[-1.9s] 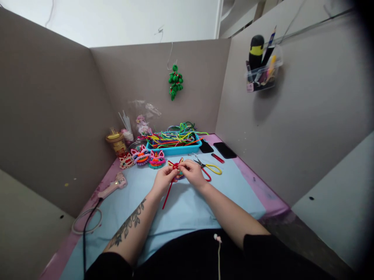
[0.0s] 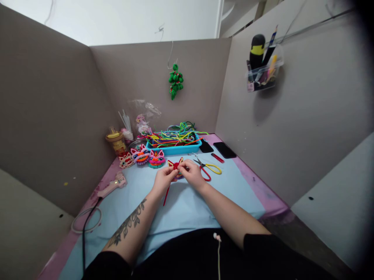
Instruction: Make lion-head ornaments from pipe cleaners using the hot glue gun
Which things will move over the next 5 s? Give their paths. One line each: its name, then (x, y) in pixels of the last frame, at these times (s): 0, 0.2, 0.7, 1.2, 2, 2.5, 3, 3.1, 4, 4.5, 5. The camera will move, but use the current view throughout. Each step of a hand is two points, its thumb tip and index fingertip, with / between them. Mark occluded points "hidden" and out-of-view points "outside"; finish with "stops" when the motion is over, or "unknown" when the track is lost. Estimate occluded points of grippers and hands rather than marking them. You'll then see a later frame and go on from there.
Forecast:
red pipe cleaner: (171, 179) (173, 178) (171, 178) (171, 178) (172, 175) (173, 176) (172, 177) (172, 175) (173, 176) (173, 171) (174, 172)
left hand: (180, 171)/(179, 171) (180, 171)/(179, 171) (177, 170)/(176, 171) (178, 171)/(179, 171) (178, 170)/(179, 172) (178, 170)/(177, 173) (177, 169)/(177, 173) (176, 168)/(175, 172) (177, 169)/(177, 173) (173, 166)/(172, 171) (174, 167)/(174, 167)

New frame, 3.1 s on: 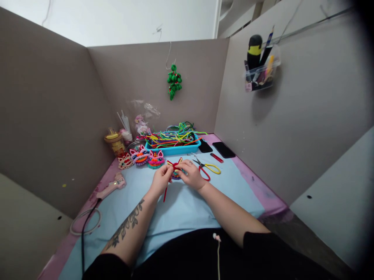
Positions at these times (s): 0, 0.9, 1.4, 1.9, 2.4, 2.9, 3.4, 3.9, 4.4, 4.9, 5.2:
red pipe cleaner: (171, 175) (172, 177) (172, 171) (174, 172) (176, 174) (180, 169) (178, 170) (179, 173) (176, 167) (176, 172) (176, 167)

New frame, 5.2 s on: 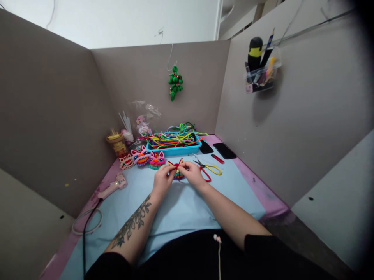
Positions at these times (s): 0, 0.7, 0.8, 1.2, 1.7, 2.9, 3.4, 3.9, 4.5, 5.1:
left hand: (175, 171)/(177, 168) (176, 171)/(176, 173) (177, 172)/(176, 173) (177, 171)/(176, 174) (175, 171)/(176, 170) (178, 173)/(177, 171) (175, 171)/(175, 175) (176, 173)/(173, 176) stops

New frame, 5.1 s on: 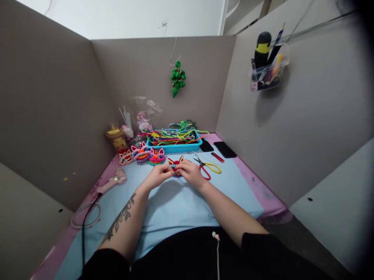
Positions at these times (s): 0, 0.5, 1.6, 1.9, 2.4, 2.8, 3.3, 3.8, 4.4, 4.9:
left hand: (175, 172)/(172, 176) (172, 174)/(171, 176) (171, 167)/(173, 168) (172, 168)/(174, 165) (173, 167)/(174, 166) (174, 166)/(174, 170) (175, 170)/(172, 174) (178, 173)/(178, 170) stops

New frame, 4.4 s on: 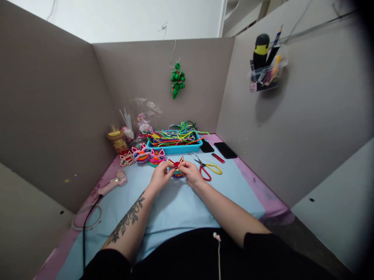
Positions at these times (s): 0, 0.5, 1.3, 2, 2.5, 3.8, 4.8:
left hand: (175, 170)/(175, 168) (173, 170)/(176, 169) (173, 165)/(174, 165) (174, 168)/(175, 168) (176, 170)/(175, 172) (174, 167)/(173, 165) (171, 162)/(172, 164)

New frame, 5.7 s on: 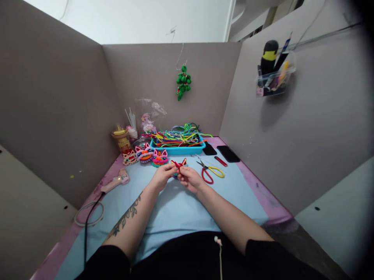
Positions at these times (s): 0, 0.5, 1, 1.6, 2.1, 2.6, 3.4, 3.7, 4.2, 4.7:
left hand: (178, 169)/(180, 171) (178, 169)/(177, 171) (179, 173)/(178, 172) (182, 171)/(182, 174) (184, 172)/(183, 177) (183, 172)/(182, 176) (185, 173)/(182, 179) (182, 171)/(178, 177) (181, 171)/(179, 174) (182, 170)/(180, 173)

